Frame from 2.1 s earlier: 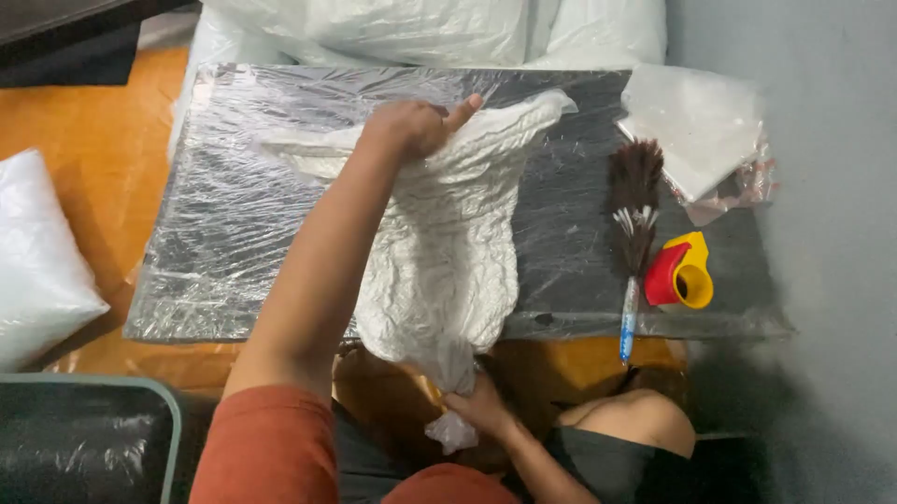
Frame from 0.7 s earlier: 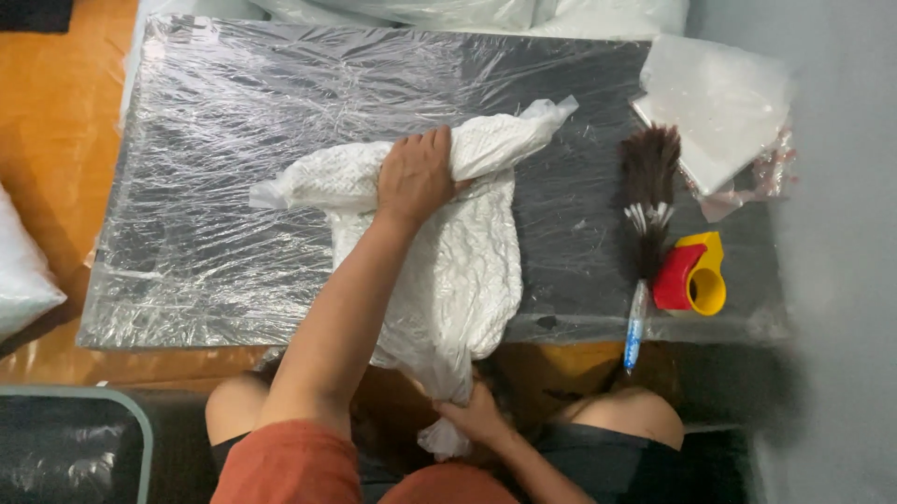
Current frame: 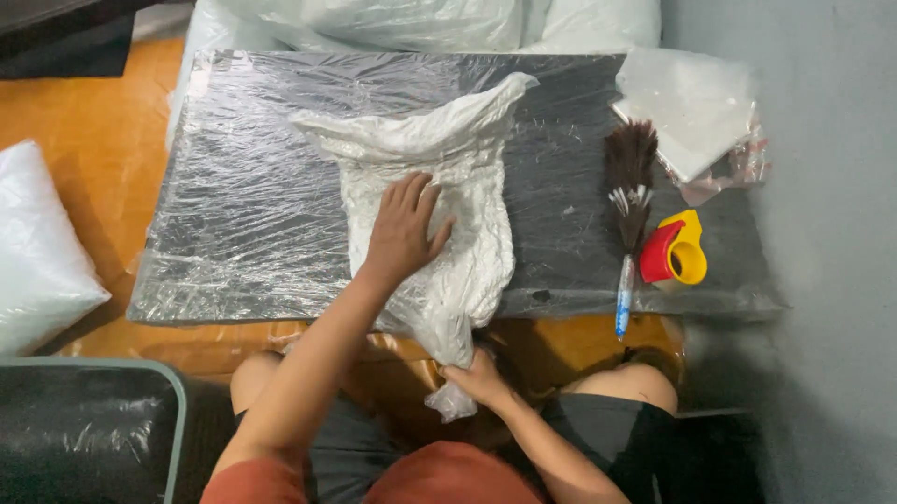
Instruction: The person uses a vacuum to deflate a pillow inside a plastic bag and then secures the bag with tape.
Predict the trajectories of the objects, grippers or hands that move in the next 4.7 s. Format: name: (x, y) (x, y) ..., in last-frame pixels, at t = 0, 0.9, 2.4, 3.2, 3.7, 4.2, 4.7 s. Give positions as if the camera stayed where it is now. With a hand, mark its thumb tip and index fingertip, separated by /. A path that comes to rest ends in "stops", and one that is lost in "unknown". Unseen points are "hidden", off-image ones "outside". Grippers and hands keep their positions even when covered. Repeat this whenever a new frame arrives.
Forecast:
white pillow in clear plastic bag: (437, 210) (428, 203) (423, 208) (422, 199) (427, 192) (426, 190) (418, 193)
vacuum hose with grey nozzle: hidden (328, 333) (353, 335) (385, 337) (389, 336) (374, 336) (367, 343)
left hand: (453, 221)/(439, 187) (448, 254)/(416, 217) (394, 264)/(360, 243) (403, 238)/(375, 220) (378, 251)/(362, 240) (413, 349)/(456, 353) (404, 369)/(455, 383)
right hand: (443, 371)/(446, 362) (447, 376)/(454, 365) (418, 367)/(431, 363) (426, 354)/(435, 353) (420, 345)/(428, 337) (415, 330)/(427, 333) (400, 307)/(404, 316)

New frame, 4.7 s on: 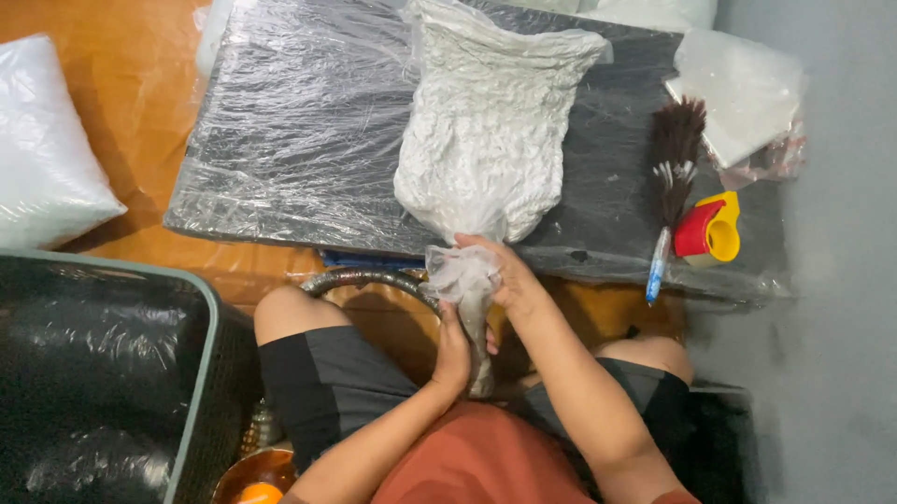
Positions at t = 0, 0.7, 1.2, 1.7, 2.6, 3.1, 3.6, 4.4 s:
white pillow in clear plastic bag: (486, 126) (487, 132) (487, 131) (496, 122) (494, 131) (496, 138) (481, 176) (498, 128)
vacuum hose with grey nozzle: (399, 280) (403, 303) (402, 313) (417, 325) (430, 288) (431, 291) (455, 296) (455, 296)
left hand: (439, 305)/(486, 325) (464, 319)/(454, 305) (466, 336)/(456, 316) (436, 349)/(437, 345) (513, 277)/(509, 292) (517, 292)/(520, 291) outside outside
right hand: (451, 240)/(451, 250) (460, 223)/(448, 239) (462, 227)/(448, 227) (477, 215)/(497, 208) (508, 274)/(521, 268) (515, 265)/(531, 263) (529, 266)/(546, 258) (526, 263)/(532, 261)

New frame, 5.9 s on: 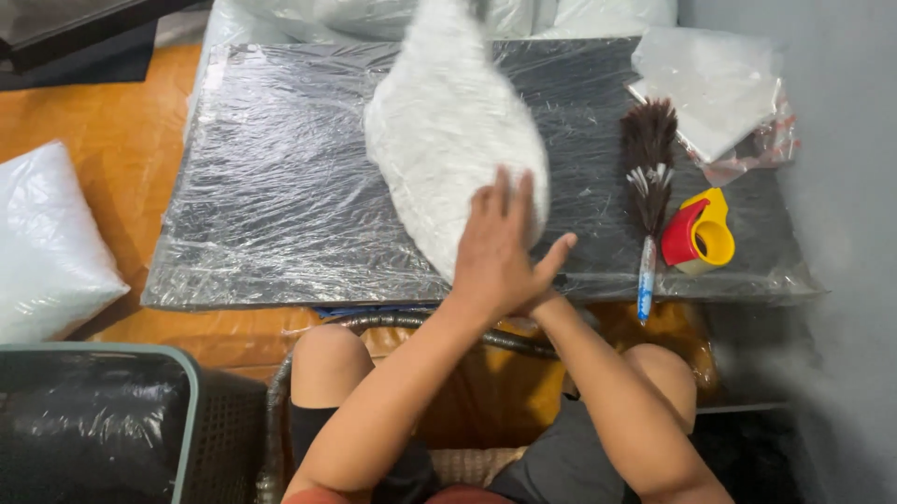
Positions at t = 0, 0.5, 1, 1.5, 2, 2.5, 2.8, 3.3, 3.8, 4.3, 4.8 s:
white pillow in clear plastic bag: (455, 140) (489, 173) (447, 80) (483, 158) (485, 158) (486, 159) (487, 149) (486, 166) (483, 163) (513, 178) (505, 182)
left hand: (577, 242)/(524, 173) (439, 201)/(435, 212) (541, 173)/(488, 129) (540, 271)/(544, 207) (552, 266)/(535, 204) (453, 225)/(416, 232) (445, 199)/(403, 207) (488, 286)/(484, 286) (510, 296)/(508, 298) (527, 307)/(524, 308) (492, 308)/(492, 308)
right hand: (444, 289)/(456, 288) (474, 306)/(476, 315) (462, 286)/(462, 304) (469, 308)/(477, 310) (487, 306)/(505, 301) (491, 295)/(512, 283) (491, 275)/(505, 266) (483, 292)/(501, 286) (504, 319)/(503, 311) (479, 343)/(505, 305) (533, 433)/(520, 389)

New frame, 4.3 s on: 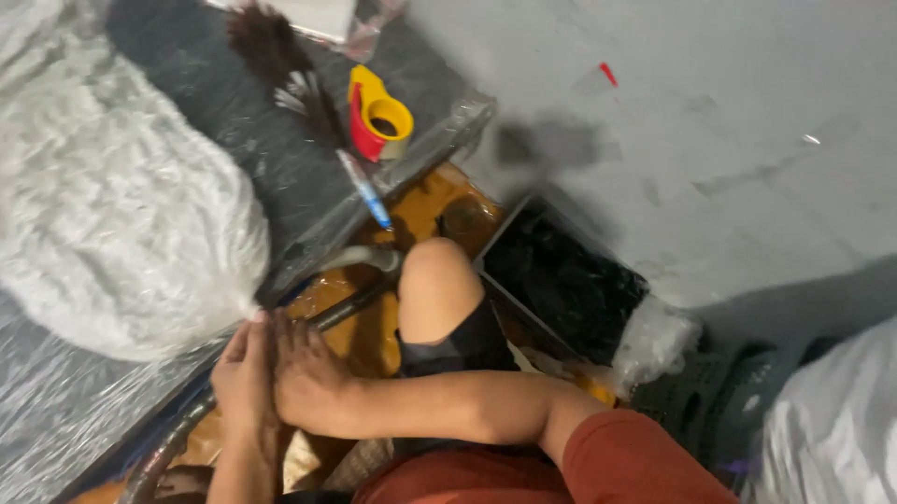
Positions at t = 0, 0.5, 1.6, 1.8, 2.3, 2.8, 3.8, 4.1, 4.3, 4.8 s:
white pillow in clear plastic bag: (119, 203) (125, 210) (81, 200) (91, 199) (90, 208) (115, 231) (124, 241) (130, 239) (129, 242) (147, 266)
red and yellow tape dispenser: (378, 118) (378, 118) (378, 118) (378, 118) (378, 118) (378, 118) (378, 118) (372, 111) (376, 110) (366, 229)
left hand: (265, 317)/(271, 314) (249, 335)/(254, 332) (238, 349)/(256, 331) (243, 344)/(261, 337) (248, 342)/(266, 341) (252, 336)/(288, 337) (263, 370)/(276, 364) (263, 365)/(282, 358) stops
right hand: (266, 375)/(259, 320) (349, 426)/(317, 394) (435, 291)/(425, 282) (397, 300)/(397, 285) (265, 335)/(277, 347) (262, 342)/(265, 337) (297, 295)/(297, 277) (357, 144)/(379, 125) (367, 142)/(386, 135) (407, 204)/(394, 207)

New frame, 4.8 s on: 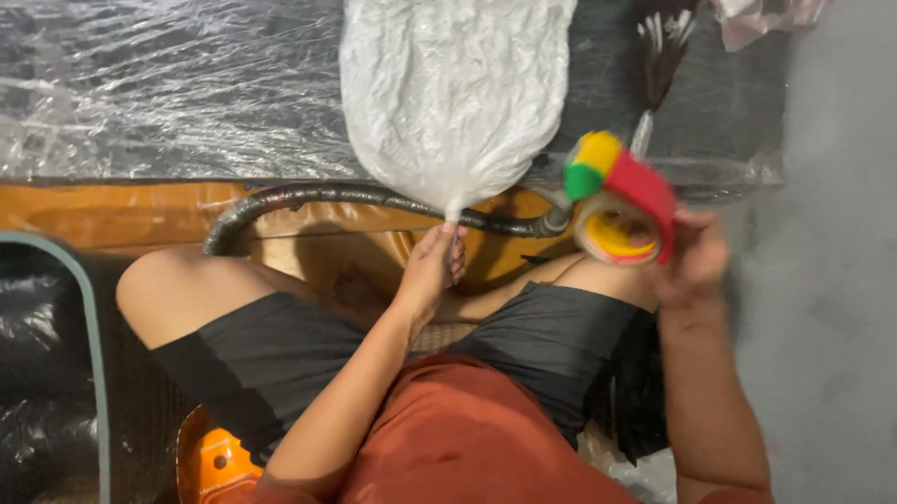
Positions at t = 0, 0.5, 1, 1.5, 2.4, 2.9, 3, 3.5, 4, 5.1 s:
red and yellow tape dispenser: (619, 200) (514, 231) (506, 235) (500, 236) (497, 235) (488, 242) (489, 242) (538, 264) (555, 274) (532, 272)
left hand: (449, 223)/(466, 231) (439, 220)/(454, 229) (438, 216)/(461, 227) (439, 218)/(456, 236) (448, 213)/(447, 236) (443, 212)/(451, 225) stops
right hand: (686, 217)/(675, 210) (559, 238)/(554, 240) (538, 243)/(527, 233) (538, 248)/(523, 236) (522, 245)/(525, 244) (506, 261)/(512, 241) (503, 259)/(509, 242) (552, 278)/(570, 272) (569, 286)/(584, 278) (537, 285)/(559, 277)

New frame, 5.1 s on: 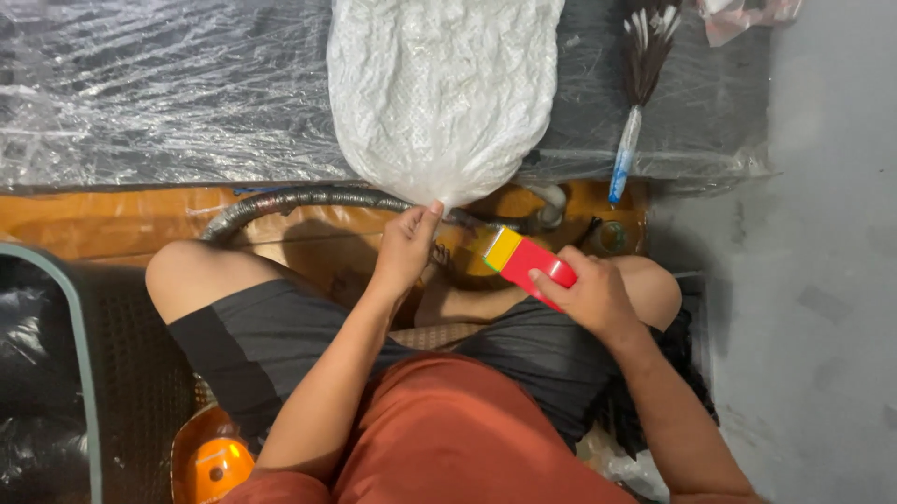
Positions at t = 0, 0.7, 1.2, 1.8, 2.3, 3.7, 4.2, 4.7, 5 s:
white pillow in clear plastic bag: (443, 81) (438, 66) (444, 64) (445, 60) (443, 62) (444, 49) (454, 45) (452, 39) (448, 56)
red and yellow tape dispenser: (528, 266) (661, 211) (696, 109) (695, 119) stops
left hand: (434, 208)/(443, 224) (423, 205)/(431, 223) (428, 202)/(425, 233) (423, 204)/(436, 223) (422, 210)/(426, 234) (432, 217)/(444, 227) (447, 243)/(455, 250) (447, 239)/(449, 240) (461, 237)/(466, 227)
right hand: (535, 279)/(556, 270) (671, 230)/(690, 249) (682, 137)/(713, 128) (468, 233)/(460, 227) (475, 223)/(469, 218) (456, 232)/(456, 230) (395, 220)/(401, 219) (404, 246)/(400, 250) (473, 246)/(465, 247)

